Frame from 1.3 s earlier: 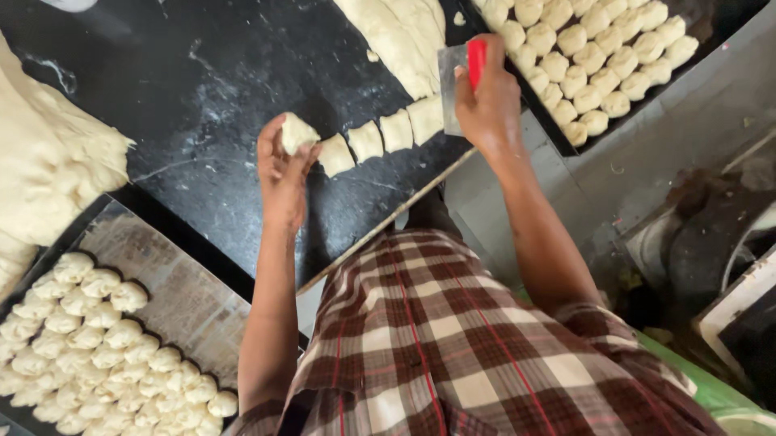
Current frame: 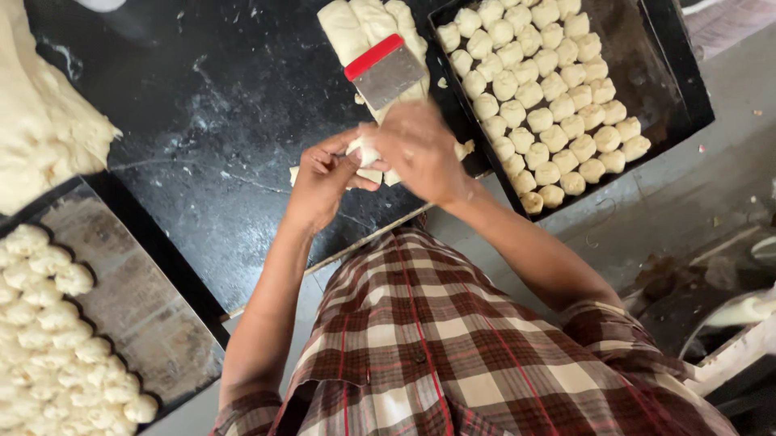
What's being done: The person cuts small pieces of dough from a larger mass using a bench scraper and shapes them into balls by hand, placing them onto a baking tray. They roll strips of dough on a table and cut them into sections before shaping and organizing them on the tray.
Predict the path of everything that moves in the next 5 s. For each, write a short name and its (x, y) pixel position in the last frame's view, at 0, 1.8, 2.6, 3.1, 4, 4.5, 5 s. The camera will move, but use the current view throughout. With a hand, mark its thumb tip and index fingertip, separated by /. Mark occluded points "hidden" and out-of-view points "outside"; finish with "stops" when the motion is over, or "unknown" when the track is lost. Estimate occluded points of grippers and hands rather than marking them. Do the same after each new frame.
small dough piece: (369, 177) (369, 177) (310, 180) (299, 170) (360, 114) (394, 115) hidden
small dough piece: (393, 177) (393, 177) (393, 177) (393, 177) (393, 177) (368, 173) (342, 169)
left hand: (357, 153)/(365, 132) (356, 200)/(349, 178) (302, 197)/(303, 160) (279, 183)/(291, 154) (346, 122)/(354, 89) (407, 93)/(407, 70) (371, 161)/(373, 135)
right hand: (372, 149)/(368, 124) (545, 20)/outside (317, 198)/(302, 160) (296, 170)/(295, 144) (369, 148)/(359, 131) (435, 110)/(458, 60) outside

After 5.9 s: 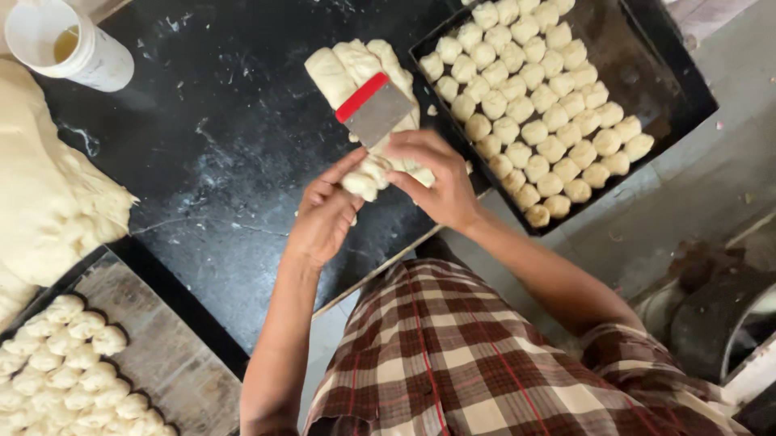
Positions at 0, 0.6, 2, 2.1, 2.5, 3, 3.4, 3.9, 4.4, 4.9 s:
small dough piece: (342, 219) (342, 219) (342, 219) (342, 219) (342, 219) (342, 219) (342, 219) (342, 219) (342, 219) (312, 218)
small dough piece: (359, 208) (359, 208) (359, 208) (359, 208) (333, 211) (316, 199) (289, 196) (314, 186) (406, 144) hidden
small dough piece: (365, 179) (365, 183) (504, 150) (558, 90) hidden hidden hidden hidden hidden hidden
left hand: (355, 189)/(359, 150) (366, 199)/(376, 174) (504, 134)/(487, 103) (527, 148)/(478, 84) (343, 226)/(337, 198) (307, 201)/(307, 180) (291, 223)/(290, 199) (312, 196)/(323, 161) (384, 161)/(356, 106) (323, 233)/(309, 215)
right hand: (384, 171)/(378, 153) (385, 180)/(381, 155) (508, 184)/(509, 155) (538, 119)/(545, 91) (514, 100)/(503, 87) (327, 213)/(314, 196) (302, 205)/(293, 178) (330, 208)/(317, 196) (427, 164)/(426, 143) (530, 95)/(529, 86)

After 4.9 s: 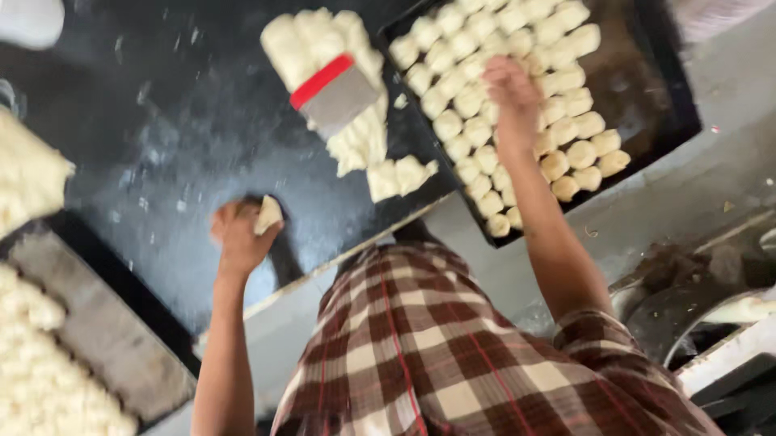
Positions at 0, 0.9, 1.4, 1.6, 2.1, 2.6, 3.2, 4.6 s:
small dough piece: (267, 214) (237, 192) (232, 182) (234, 189) (296, 179) (532, 69) hidden hidden
small dough piece: (383, 180) (383, 180) (383, 180) (383, 180) (383, 180) (383, 180) (371, 179) (256, 160)
left hand: (280, 229)/(265, 211) (210, 218)/(212, 181) (198, 223)/(201, 190) (215, 215)/(201, 198) (263, 216)/(280, 177) (338, 165)/(292, 104) (332, 195)/(323, 161) (237, 174)/(228, 148)
right hand: (490, 95)/(489, 86) (213, 203)/(199, 192) (218, 202)/(207, 174) (223, 206)/(214, 192) (278, 204)/(273, 165) (467, 112)/(480, 78) (381, 188)/(365, 184) (256, 209)/(249, 202)

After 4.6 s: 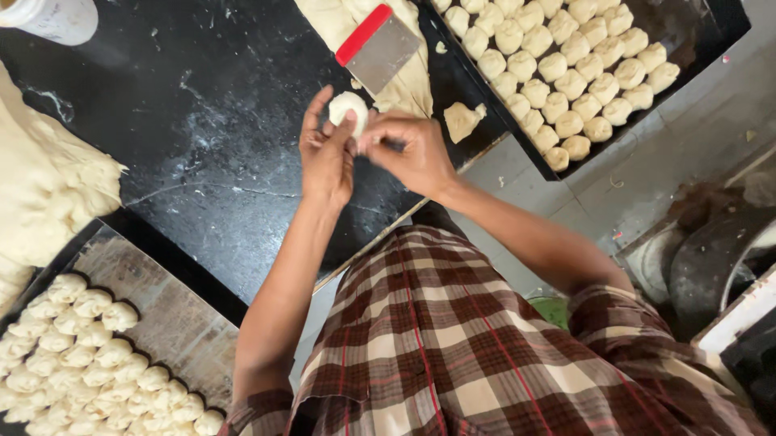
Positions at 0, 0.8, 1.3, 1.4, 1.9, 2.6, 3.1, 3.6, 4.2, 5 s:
small dough piece: (348, 113) (474, 108) (742, 16) hidden hidden hidden hidden hidden hidden hidden
small dough piece: (462, 120) (462, 120) (462, 120) (462, 120) (391, 147) (327, 158) (310, 159) (366, 141) (551, 115) (540, 58)
left hand: (349, 120)/(335, 95) (451, 127)/(458, 76) (511, 121)/(481, 66) (496, 136)/(477, 93) (404, 171)/(389, 126) (326, 187)/(316, 153) (298, 198)/(294, 165) (368, 161)/(365, 141) (582, 108)/(600, 82) (496, 104)/(500, 99)
right hand: (379, 151)/(372, 145) (472, 93)/(456, 68) (695, 21)/outside (589, 92)/(585, 69) (408, 154)/(385, 135) (330, 175)/(318, 151) (308, 184)/(289, 153) (403, 176)/(396, 135) (602, 112)/(613, 81) (543, 42)/(561, 37)

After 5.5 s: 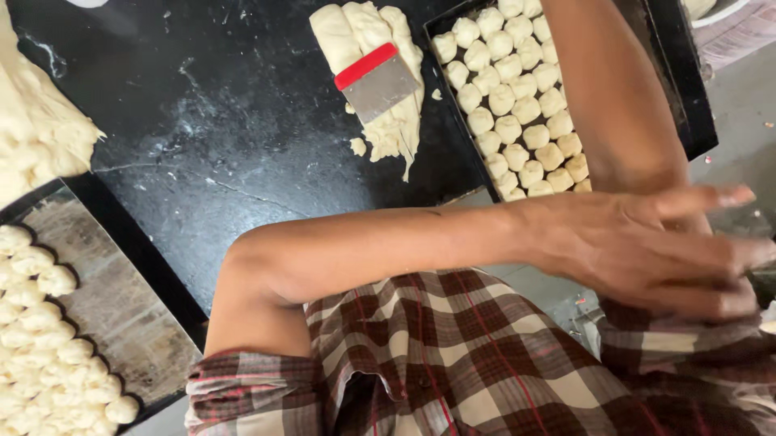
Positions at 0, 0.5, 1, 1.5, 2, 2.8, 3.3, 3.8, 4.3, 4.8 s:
red-handled bench scraper: (377, 82) (377, 82) (386, 52) (381, 20) (385, 62) hidden hidden hidden hidden hidden
long dough strip: hidden hidden hidden (339, 84) (330, 174) (355, 176) (376, 170) (337, 167) (318, 151) (308, 160)
left hand: (666, 238)/(744, 293) (608, 335)/(682, 359) (301, 34)/outside (316, 56)/(312, 64) (316, 181)/(305, 153) (355, 182)/(348, 168) (316, 203)/(304, 186) (248, 205)/(256, 182) (240, 201)/(227, 173) (234, 208)/(217, 189)

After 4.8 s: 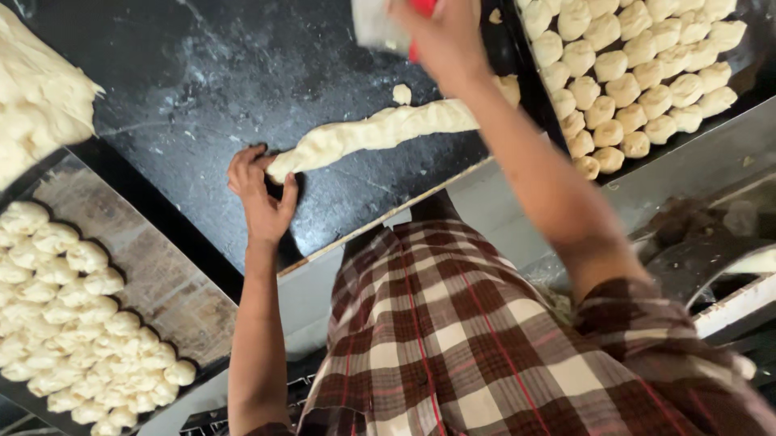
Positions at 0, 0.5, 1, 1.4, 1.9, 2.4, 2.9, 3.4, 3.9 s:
red-handled bench scraper: hidden (299, 115) (345, 73) (402, 61) (449, 110) (519, 137) (527, 95) (470, 72) (470, 72)
long dough strip: (390, 126) (399, 139) (408, 150) stops
small dough piece: hidden (293, 168) (278, 165) (284, 164) (298, 172) (369, 144) (414, 142) (430, 152) (416, 140)
left hand: (292, 174)/(273, 154) (300, 175)/(285, 160) (283, 177)/(270, 158) (290, 178)/(267, 147) (303, 175)/(283, 145) (371, 156)/(369, 122) (413, 146)/(421, 117) (425, 147)/(430, 112) (421, 156)/(421, 128)

